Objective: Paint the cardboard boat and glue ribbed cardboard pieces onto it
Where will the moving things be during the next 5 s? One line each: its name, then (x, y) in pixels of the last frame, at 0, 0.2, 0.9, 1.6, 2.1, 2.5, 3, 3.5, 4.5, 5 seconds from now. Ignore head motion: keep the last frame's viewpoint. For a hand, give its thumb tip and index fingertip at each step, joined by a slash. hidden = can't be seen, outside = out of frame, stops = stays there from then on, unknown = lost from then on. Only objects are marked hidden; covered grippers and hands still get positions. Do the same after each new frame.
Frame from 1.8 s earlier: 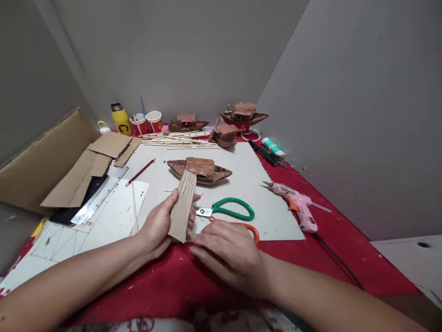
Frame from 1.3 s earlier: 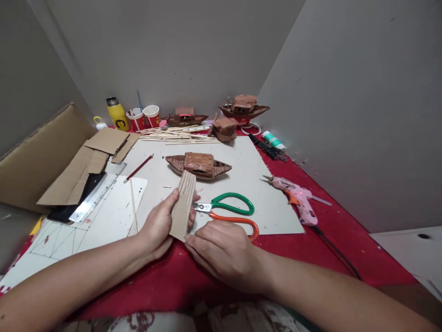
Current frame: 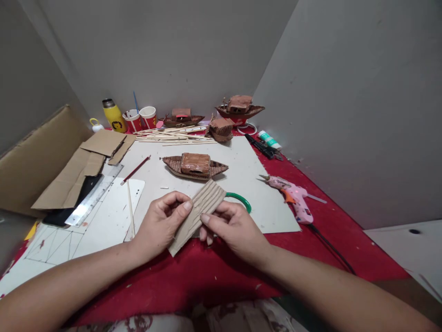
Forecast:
long ribbed cardboard strip: (197, 216) (201, 208) (204, 214) (205, 209) (212, 205) (218, 201) (223, 177) (211, 196) (204, 214) (215, 196)
thin brown paper strip: hidden hidden hidden hidden hidden (189, 207) (136, 190) (168, 242) (159, 260) (159, 260)
left hand: (194, 203)/(193, 208) (191, 207)/(191, 199) (192, 222)/(197, 223) (194, 215)/(195, 221) (188, 209)/(189, 214) (183, 209)/(183, 212) (124, 188)/(119, 191) (174, 209)/(171, 203) (188, 217)/(191, 217) (156, 182)/(156, 196)
right hand: (197, 217)/(198, 221) (199, 216)/(199, 223) (201, 222)/(199, 234) (200, 220)/(197, 229) (208, 215)/(201, 227) (212, 210)/(204, 220) (224, 182)/(219, 196) (210, 202)/(208, 213) (204, 225)/(202, 240) (215, 204)/(212, 217)

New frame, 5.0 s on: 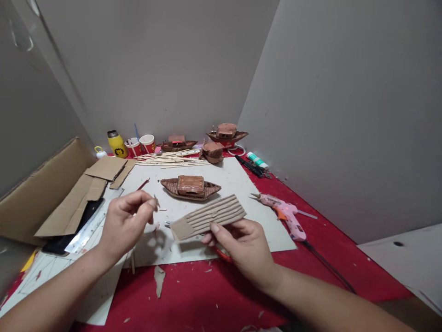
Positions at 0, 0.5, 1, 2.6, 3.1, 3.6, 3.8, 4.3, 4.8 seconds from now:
long ribbed cardboard strip: (208, 218) (207, 220) (209, 221) (218, 240) (217, 238) (214, 244) (219, 246) (213, 222) (204, 234)
left hand: (156, 206)/(156, 219) (183, 240)/(190, 221) (187, 234)/(193, 224) (191, 237)/(188, 243) (190, 238)/(188, 248) (188, 231)/(186, 243) (180, 224)/(177, 237) (193, 227)/(190, 224) (201, 239)/(194, 238)
right hand: (208, 225)/(207, 238) (208, 225)/(207, 234) (203, 226)/(194, 239) unknown

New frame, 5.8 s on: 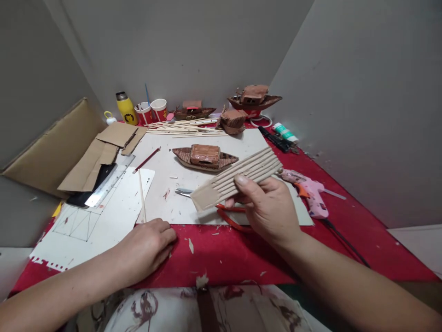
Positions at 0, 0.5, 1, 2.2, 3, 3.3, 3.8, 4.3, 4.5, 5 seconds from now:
long ribbed cardboard strip: (237, 180) (233, 183) (226, 196) (170, 188) (157, 178) (158, 175) (185, 176) (186, 179) stops
green and orange scissors: (220, 205) (220, 205) (220, 205) (222, 204) (243, 208) (224, 200) (222, 198) (223, 201) stops
left hand: (170, 244)/(173, 247) (203, 288)/(207, 289) unknown
right hand: (234, 177)/(230, 194) (231, 184)/(226, 201) (223, 198)/(220, 214) (242, 214)/(226, 203) (244, 228)/(236, 208) (226, 216)/(220, 207) (224, 215)/(218, 201) (224, 217)/(220, 203) (224, 220)/(222, 205) (222, 223)/(227, 213)

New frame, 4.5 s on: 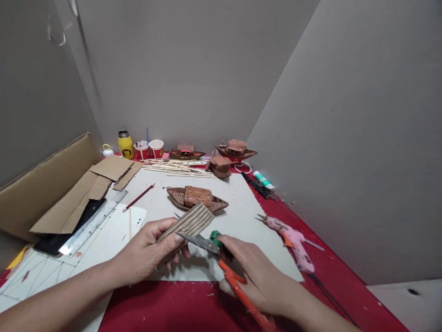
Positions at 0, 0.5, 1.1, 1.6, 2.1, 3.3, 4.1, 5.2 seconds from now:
long ribbed cardboard strip: (185, 231) (186, 230) (184, 235) (166, 257) (159, 278) (115, 242) stops
green and orange scissors: (220, 255) (219, 258) (220, 265) (210, 273) (212, 276) (242, 235) (248, 228) (222, 241)
small ribbed cardboard piece: hidden hidden hidden hidden (176, 228) (191, 224) (211, 209) (181, 188)
left hand: (186, 236)/(187, 248) (187, 235)/(187, 248) (186, 239)/(185, 256) (175, 248)/(172, 265) (177, 260)/(173, 277) (192, 227)/(187, 229) (202, 214)/(204, 212) (181, 184)/(173, 171)
right hand: (222, 279)/(219, 259) (220, 284)/(225, 271) (219, 283)/(232, 280) (213, 287)/(228, 295) (216, 294)/(236, 303) (240, 244)/(238, 258) (242, 239)/(238, 246) (220, 270)/(222, 260)

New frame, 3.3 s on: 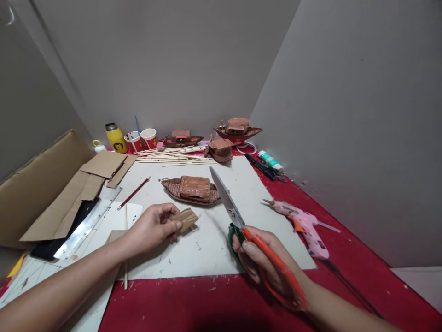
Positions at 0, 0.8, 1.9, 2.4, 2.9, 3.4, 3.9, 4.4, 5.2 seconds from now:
green and orange scissors: (241, 228) (248, 219) (218, 239) (207, 239) (208, 240) (208, 247) (211, 249) (208, 246) (198, 262)
small ribbed cardboard piece: (185, 220) (205, 203) (156, 188) (163, 199) (167, 203) (168, 205) (168, 206) (174, 212) (155, 240)
left hand: (186, 223)/(181, 226) (194, 209)/(197, 206) (150, 185)/(146, 168) (160, 194)/(153, 187) (166, 198)/(159, 192) (169, 200)/(160, 195) (169, 202)/(160, 198) (174, 206)/(165, 196) (159, 228)/(153, 212)
right hand: (238, 241)/(238, 253) (240, 235)/(237, 240) (215, 272)/(218, 258) (205, 270)/(212, 258) (208, 270)/(212, 261) (208, 279)/(210, 269) (209, 270)/(217, 273) (205, 266)/(213, 270) (196, 276)/(218, 287)

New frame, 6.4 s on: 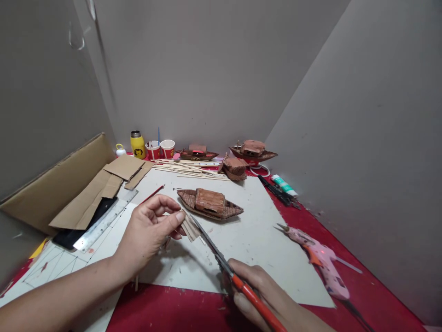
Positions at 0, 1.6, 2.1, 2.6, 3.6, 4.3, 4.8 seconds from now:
small ribbed cardboard piece: (189, 227) (184, 220) (185, 223) (181, 223) (183, 226) (186, 231) (188, 228)
left hand: (189, 213)/(179, 212) (179, 210)/(178, 205) (185, 217)/(181, 207) (191, 225)/(176, 213) (198, 231)/(183, 223) (198, 235)/(180, 224) (195, 224)/(184, 222)
right hand: (231, 298)/(231, 294) (230, 295)/(230, 289) (227, 293)/(235, 302) unknown

